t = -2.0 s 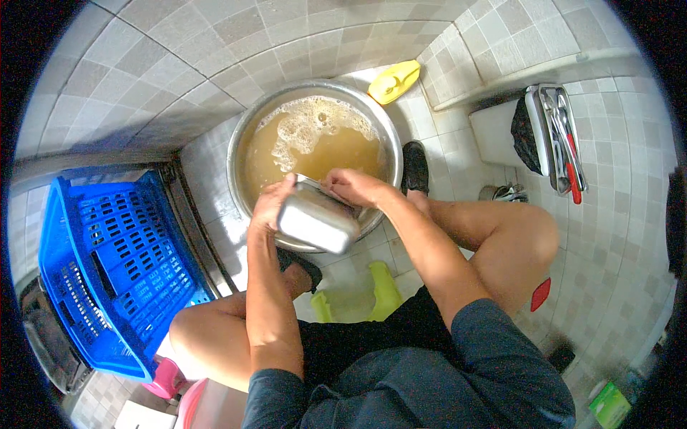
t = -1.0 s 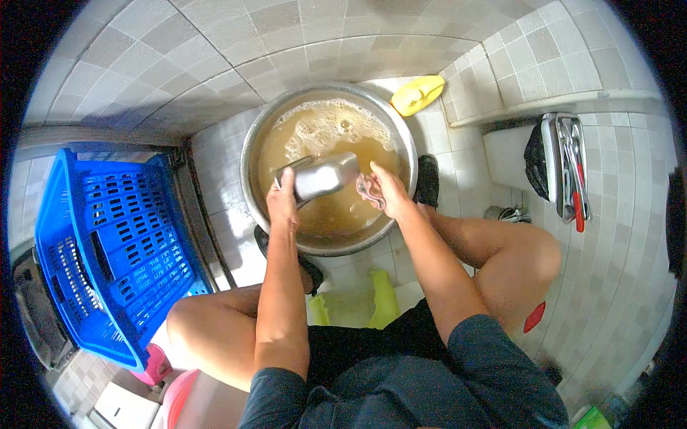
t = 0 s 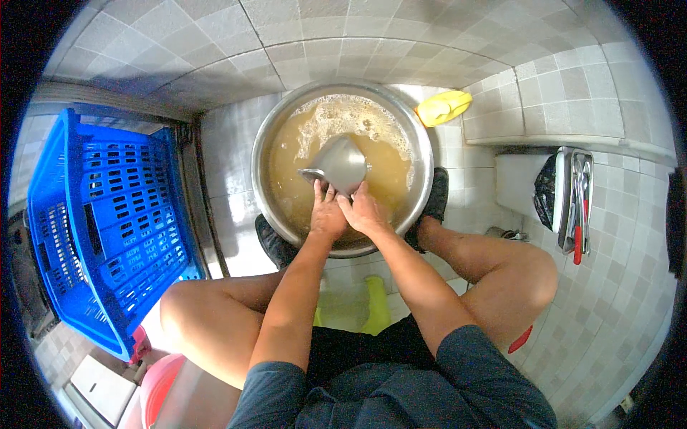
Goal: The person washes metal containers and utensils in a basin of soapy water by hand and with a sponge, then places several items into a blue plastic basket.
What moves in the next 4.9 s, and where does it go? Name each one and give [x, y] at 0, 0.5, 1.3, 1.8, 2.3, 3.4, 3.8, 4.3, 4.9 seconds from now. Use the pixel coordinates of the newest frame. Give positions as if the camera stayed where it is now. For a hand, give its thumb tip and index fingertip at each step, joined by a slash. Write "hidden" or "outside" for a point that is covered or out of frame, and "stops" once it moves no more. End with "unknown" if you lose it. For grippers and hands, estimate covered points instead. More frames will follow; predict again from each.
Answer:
rectangular steel container: [337, 164] [351, 173] [358, 177] [338, 176] [391, 173] [399, 165] [392, 151] [396, 148] [390, 115]
pink and silver scrubbing sponge: [365, 209] [355, 215] [364, 220] [358, 193] [348, 188] [448, 176] [458, 151] [476, 165] [467, 183]
left hand: [349, 207]/[352, 187] [333, 206]/[322, 200] [359, 211]/[326, 188] [337, 199]/[334, 200] [372, 196]/[377, 205] [402, 193]/[410, 197] [336, 184]/[328, 162] [318, 155]/[298, 127] [315, 156]/[309, 141]
right hand: [343, 198]/[365, 185] [349, 196]/[352, 202] [358, 201]/[359, 205] [358, 193]/[361, 188] [348, 191]/[358, 184] [442, 178]/[445, 161] [447, 158]/[448, 143] [457, 168]/[462, 156] [456, 178]/[463, 164]

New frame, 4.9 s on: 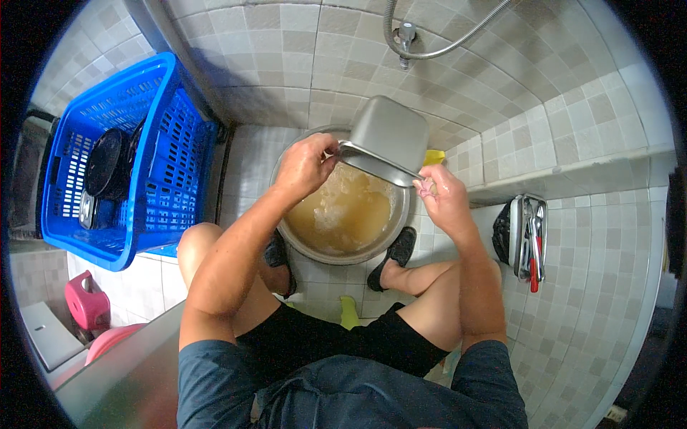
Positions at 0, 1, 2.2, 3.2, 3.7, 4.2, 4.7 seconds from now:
rectangular steel container: [384, 140] [386, 135] [372, 166] [365, 112] [365, 101] [371, 104] [374, 105]
pink and silver scrubbing sponge: [426, 187] [417, 197] [432, 164] [428, 76] [407, 39] [414, 43] [413, 43]
left hand: [335, 158]/[333, 149] [324, 159]/[326, 156] [337, 156]/[329, 153] [331, 110]/[322, 113] [336, 104]/[329, 108] [341, 104]/[335, 111] [344, 105]/[337, 111]
right hand: [420, 184]/[424, 173] [417, 191]/[421, 187] [418, 161]/[424, 157] [412, 67]/[420, 74] [412, 42]/[415, 39] [421, 43]/[417, 33] [409, 42]/[417, 47]

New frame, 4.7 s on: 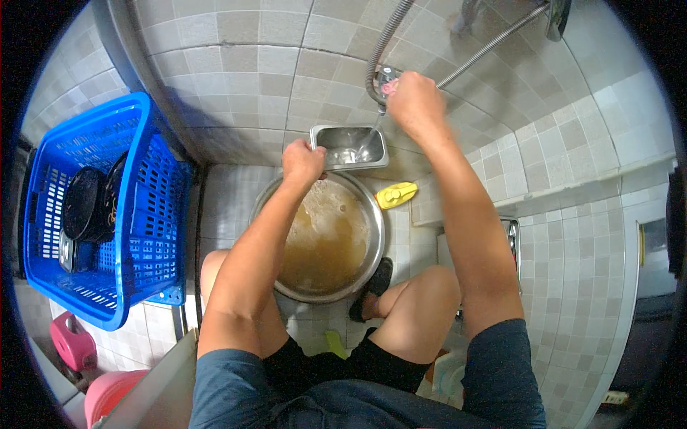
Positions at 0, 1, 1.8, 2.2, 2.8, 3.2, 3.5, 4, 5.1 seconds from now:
rectangular steel container: [349, 147] [334, 193] [338, 205] [353, 190] [371, 187] [375, 187] [377, 184] [367, 180] [363, 178]
pink and silver scrubbing sponge: [391, 87] [374, 228] [379, 238] [382, 251] [401, 255] [406, 255] [408, 252] [401, 249] [396, 243]
left hand: [320, 148]/[313, 155] [299, 190]/[295, 192] [297, 220]/[295, 209] [300, 207]/[306, 195] [307, 197]/[321, 184] [305, 197]/[321, 181] [308, 194]/[323, 178] [301, 193]/[315, 178] [298, 191]/[308, 171]
right hand: [387, 86]/[394, 90] [362, 209]/[368, 214] [367, 235]/[380, 239] [378, 240]/[386, 240] [397, 242]/[404, 238] [402, 241]/[409, 239] [403, 240]/[410, 236] [398, 237]/[404, 232] [397, 233]/[399, 230]

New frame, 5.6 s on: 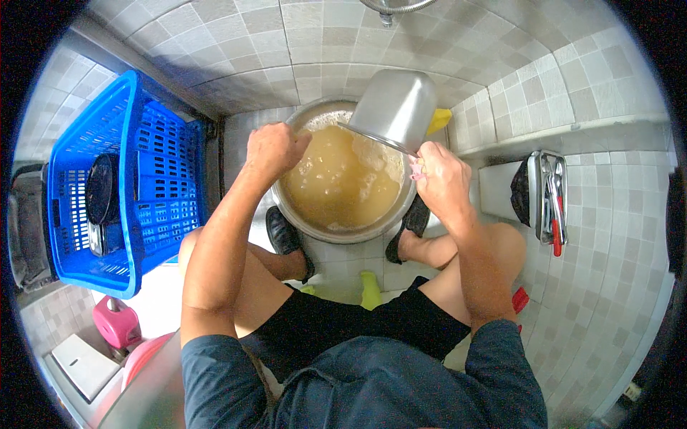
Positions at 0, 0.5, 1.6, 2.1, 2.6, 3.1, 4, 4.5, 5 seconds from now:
rectangular steel container: [392, 110] [392, 109] [371, 112] [360, 102] [346, 95] [364, 108] [398, 152] [406, 149] [403, 159]
pink and silver scrubbing sponge: [416, 168] [415, 169] [399, 181] [417, 187] [381, 207] [319, 189] stops
left hand: [303, 139]/[286, 137] [306, 153]/[302, 119] [333, 127]/[338, 132] [326, 121]/[331, 125] [312, 115]/[330, 109] [325, 122]/[335, 124] [294, 103]/[295, 101] [290, 114]/[286, 103] [305, 124]/[302, 115]
right hand: [423, 162]/[427, 158] [426, 164]/[427, 160] [403, 179]/[401, 170] [410, 188]/[413, 183] [383, 203]/[382, 202] [398, 173]/[414, 156] [409, 158]/[421, 142] [411, 155]/[435, 141] [422, 163]/[439, 150]

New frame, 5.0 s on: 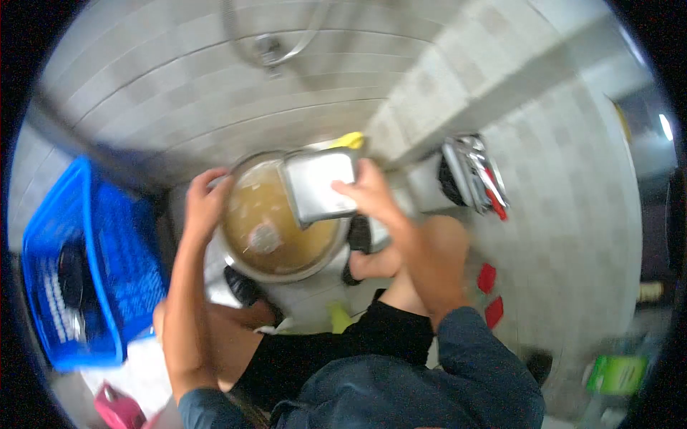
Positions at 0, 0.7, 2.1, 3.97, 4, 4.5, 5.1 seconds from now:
rectangular steel container: [321, 186] [327, 178] [366, 187] [351, 138] [351, 144] [333, 166] [330, 171]
left hand: [230, 180]/[228, 173] [236, 180]/[236, 174] [252, 186]/[251, 184] [250, 186]/[249, 186] [250, 186]/[249, 186] [246, 187]/[245, 186] [242, 185]/[241, 182]
right hand: [338, 184]/[350, 167] [341, 182]/[357, 165] [405, 165]/[387, 162] [393, 147]/[373, 136] [381, 151]/[370, 141] [357, 161]/[354, 159] [349, 168]/[353, 162]

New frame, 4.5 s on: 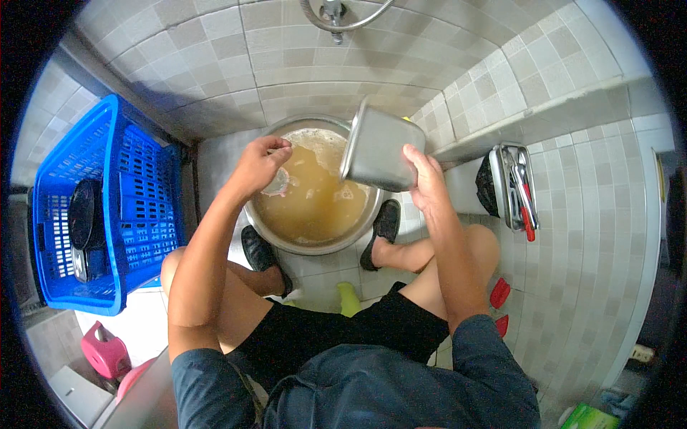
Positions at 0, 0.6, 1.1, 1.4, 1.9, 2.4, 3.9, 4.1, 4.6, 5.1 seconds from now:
rectangular steel container: [382, 148] [382, 153] [389, 164] [409, 168] [518, 182] [544, 181] [535, 166] [540, 169] [537, 168] [536, 165]
left hand: [289, 150]/[287, 149] [284, 147]/[284, 144] [286, 143]/[287, 142] [283, 142]/[284, 141] [287, 145]/[289, 144] [298, 149]/[298, 148] [312, 162]/[311, 160] stops
right hand: [408, 149]/[404, 146] [399, 154]/[403, 149] [402, 164]/[410, 160] [433, 165]/[426, 166] [538, 193]/[527, 185] [561, 196]/[551, 191] [540, 170]/[528, 174] [539, 169]/[528, 171] [536, 164]/[524, 167] [531, 158]/[518, 161]

